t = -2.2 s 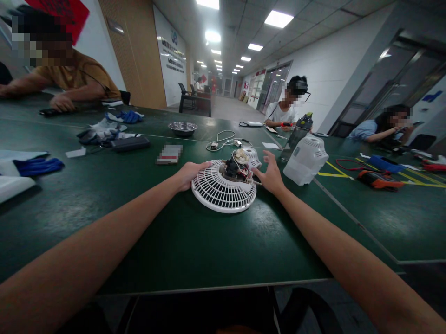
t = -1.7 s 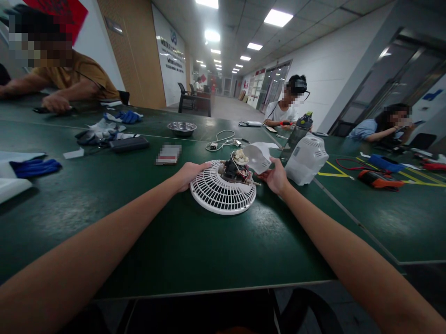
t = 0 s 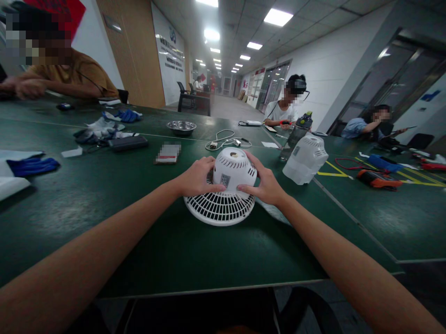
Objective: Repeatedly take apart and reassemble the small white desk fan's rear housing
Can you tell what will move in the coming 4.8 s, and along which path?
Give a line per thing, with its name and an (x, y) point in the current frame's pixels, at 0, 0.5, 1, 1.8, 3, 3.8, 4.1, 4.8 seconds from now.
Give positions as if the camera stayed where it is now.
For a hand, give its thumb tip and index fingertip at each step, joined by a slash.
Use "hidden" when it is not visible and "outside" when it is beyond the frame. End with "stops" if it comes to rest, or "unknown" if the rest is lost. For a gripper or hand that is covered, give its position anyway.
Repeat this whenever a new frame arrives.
white fan grille with motor: (220, 197) (220, 197) (227, 194) (228, 194) (229, 186) (225, 181) (237, 162) (235, 168)
white vented motor cover: (233, 171) (233, 171) (233, 170) (234, 171) (239, 167) (248, 162) (256, 166) (273, 158)
left hand: (225, 188)/(227, 169) (225, 189)/(227, 168) (223, 190)/(225, 146) (229, 193)/(229, 151) (221, 168)/(219, 148) (197, 149)/(206, 155) (214, 161)/(215, 159) (219, 167)/(216, 168)
right hand: (238, 188)/(242, 150) (236, 189)/(242, 151) (243, 190)/(245, 153) (243, 193)/(243, 154) (260, 177)/(253, 148) (249, 179)/(261, 144) (263, 160)/(248, 162) (264, 167)/(273, 152)

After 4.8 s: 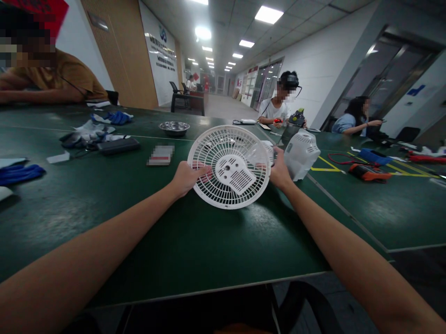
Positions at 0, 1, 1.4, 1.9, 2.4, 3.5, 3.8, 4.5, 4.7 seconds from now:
white vented motor cover: (267, 156) (270, 164) (270, 164) hidden hidden hidden hidden hidden hidden
white vented motor cover: hidden hidden hidden hidden hidden (303, 127) (267, 144) hidden hidden
stack of white motor covers: (302, 154) (296, 152) (306, 133) (281, 145) hidden (296, 156) stops
right hand: (258, 165)/(267, 150) (285, 166)/(305, 157) (288, 150)/(313, 144) (274, 156)/(293, 148) unknown

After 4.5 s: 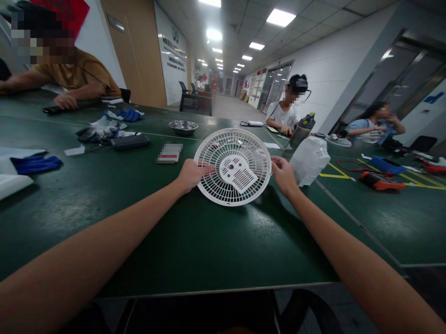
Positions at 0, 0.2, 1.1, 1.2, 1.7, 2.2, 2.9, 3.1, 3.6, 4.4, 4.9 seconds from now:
white fan grille with motor: (233, 167) (232, 167) (230, 177) (226, 181) (225, 186) (225, 186) (224, 186) (225, 188) (225, 188) (223, 194) (223, 195)
white vented motor cover: hidden hidden (262, 159) (262, 159) (261, 161) (263, 160) (263, 161) (261, 158) (254, 151) (237, 169) (237, 169)
right hand: (266, 161)/(268, 158) (260, 165)/(257, 167) (251, 175)/(261, 156) (245, 182)/(254, 160) (257, 170)/(265, 152) (268, 163)/(272, 155) (275, 160)/(266, 163) (275, 158)/(267, 153) (258, 166)/(272, 143) (245, 186)/(248, 152) (242, 187)/(247, 151)

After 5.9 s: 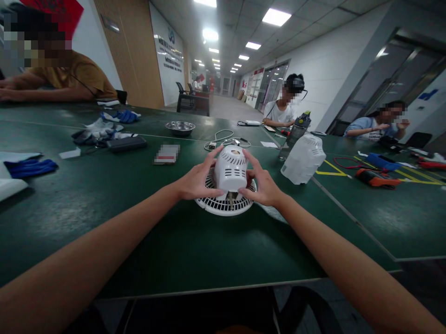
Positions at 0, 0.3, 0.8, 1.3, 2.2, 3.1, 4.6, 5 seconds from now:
white fan grille with motor: (226, 194) (226, 194) (226, 194) (225, 193) (224, 181) (230, 168) stops
white vented motor cover: (231, 169) (230, 169) (231, 170) (231, 171) (236, 160) (264, 159) hidden hidden
stack of white motor covers: (302, 159) (302, 159) (302, 159) (302, 159) (302, 159) (302, 159) (287, 144) (291, 146)
left hand: (223, 193)/(222, 145) (224, 192)/(225, 145) (225, 197)/(227, 148) (224, 195)/(225, 148) (204, 155)/(206, 143) (211, 161)/(210, 163) stops
right hand: (238, 191)/(243, 150) (238, 195)/(240, 153) (239, 196)/(238, 154) (240, 196)/(240, 153) (240, 181)/(254, 146) (261, 164)/(267, 152) (277, 153)/(299, 145) (285, 154)/(308, 146)

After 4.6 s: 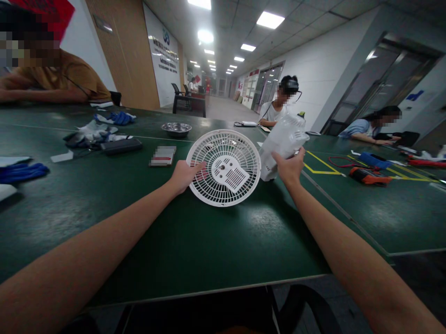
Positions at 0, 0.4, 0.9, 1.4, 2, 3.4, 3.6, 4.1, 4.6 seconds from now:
white fan grille with motor: (224, 168) (224, 168) (224, 168) (223, 168) (224, 168) (222, 178) (216, 184) stops
white vented motor cover: hidden hidden hidden (322, 133) (261, 166) (249, 159) (249, 159) (249, 159) (253, 156)
stack of white motor covers: (283, 145) (287, 146) (302, 152) (298, 157) stops
left hand: (206, 164)/(205, 163) (206, 164)/(205, 163) (206, 164)/(205, 163) (206, 164)/(205, 163) (206, 164)/(205, 163) (191, 156)/(197, 162) (201, 163)/(199, 163) (205, 165)/(202, 163) (205, 165)/(203, 163)
right hand: (273, 153)/(294, 145) (281, 154)/(303, 146) (302, 154)/(321, 148) (306, 150)/(335, 139) (251, 173)/(263, 166) (242, 175)/(250, 162) (236, 186)/(242, 167) (254, 172)/(262, 152) (269, 154)/(258, 161)

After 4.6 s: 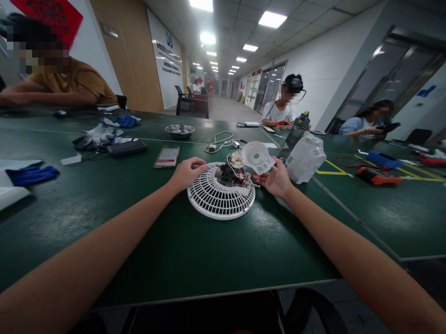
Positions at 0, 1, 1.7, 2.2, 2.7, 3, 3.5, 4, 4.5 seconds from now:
white fan grille with motor: (222, 189) (222, 192) (222, 196) (220, 200) (220, 200) (220, 200) (228, 195) stops
white vented motor cover: (257, 158) (241, 154) (237, 170) (235, 173) stops
left hand: (209, 167)/(207, 165) (213, 174)/(220, 168) (227, 189)/(224, 169) (225, 189)/(226, 168) (227, 191)/(227, 171) (226, 190)/(226, 171) (219, 177)/(224, 154) (229, 195)/(223, 148) (228, 195)/(224, 148)
right hand: (273, 155)/(261, 162) (255, 164)/(254, 154) (245, 186)/(247, 155) (243, 186)/(242, 155) (239, 191)/(241, 155) (238, 192)/(240, 162) (241, 189)/(248, 155) (241, 194)/(244, 154) (241, 195)/(243, 154)

